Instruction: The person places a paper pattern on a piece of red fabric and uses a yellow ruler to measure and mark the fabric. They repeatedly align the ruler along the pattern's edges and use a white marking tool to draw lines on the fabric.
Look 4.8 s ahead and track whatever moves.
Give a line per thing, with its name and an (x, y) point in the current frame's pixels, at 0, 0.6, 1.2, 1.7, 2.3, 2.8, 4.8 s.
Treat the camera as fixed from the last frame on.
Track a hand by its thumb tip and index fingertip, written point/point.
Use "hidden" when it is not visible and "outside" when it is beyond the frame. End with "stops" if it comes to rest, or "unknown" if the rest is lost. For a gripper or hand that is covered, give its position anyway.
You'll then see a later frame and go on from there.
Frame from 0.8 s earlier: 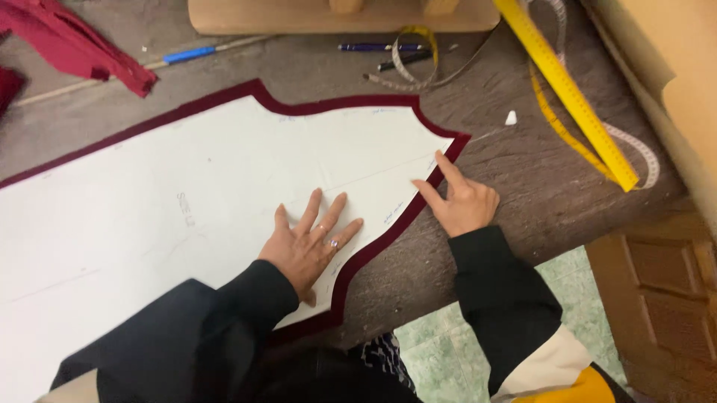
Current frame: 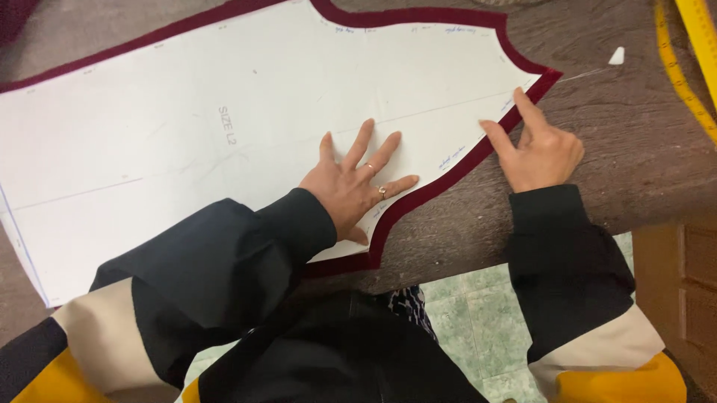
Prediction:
left hand: (356, 245)/(413, 178) (363, 253)/(420, 170) (360, 229)/(416, 165) (377, 217)/(421, 166) (391, 184)/(423, 156) (371, 181)/(404, 154) unknown
right hand: (486, 124)/(518, 93) (483, 121)/(519, 92) (482, 131)/(516, 94) (477, 115)/(495, 94) (435, 159)/(433, 136) (408, 171)/(424, 138) (402, 171)/(423, 133)

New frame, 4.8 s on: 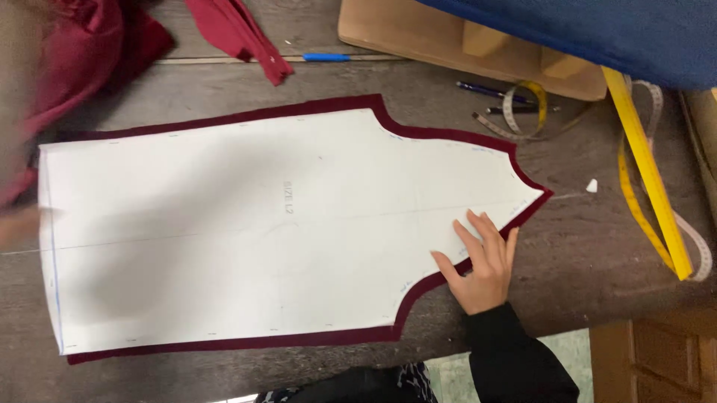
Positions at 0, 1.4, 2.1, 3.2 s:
right hand: (432, 253)/(454, 226) (436, 254)/(460, 229) (581, 190)/(597, 185) (583, 189)/(586, 180)

